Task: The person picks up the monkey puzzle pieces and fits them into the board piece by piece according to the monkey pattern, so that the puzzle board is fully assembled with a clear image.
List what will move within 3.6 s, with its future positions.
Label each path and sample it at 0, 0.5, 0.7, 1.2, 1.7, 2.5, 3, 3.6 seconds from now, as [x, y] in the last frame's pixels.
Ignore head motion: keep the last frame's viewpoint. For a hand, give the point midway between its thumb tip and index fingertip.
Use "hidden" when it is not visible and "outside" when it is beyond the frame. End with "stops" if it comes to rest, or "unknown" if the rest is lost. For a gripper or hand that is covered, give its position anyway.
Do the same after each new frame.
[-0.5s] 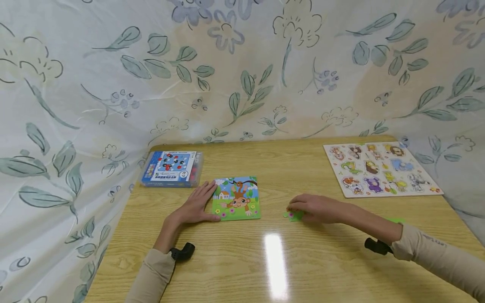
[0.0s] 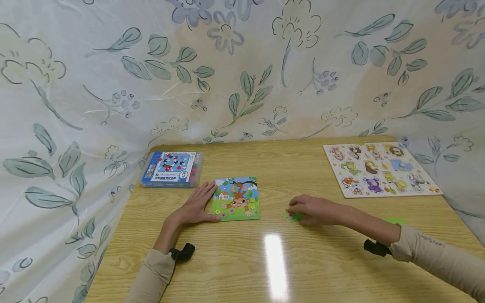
green edge jigsaw piece with monkey paw: [293, 216] [291, 216] [291, 216] [289, 216] [290, 217] [290, 216] [288, 213] [277, 204]
right hand: [296, 218] [293, 217] [293, 218] [293, 217] [294, 218] [296, 218] [296, 216] [282, 206]

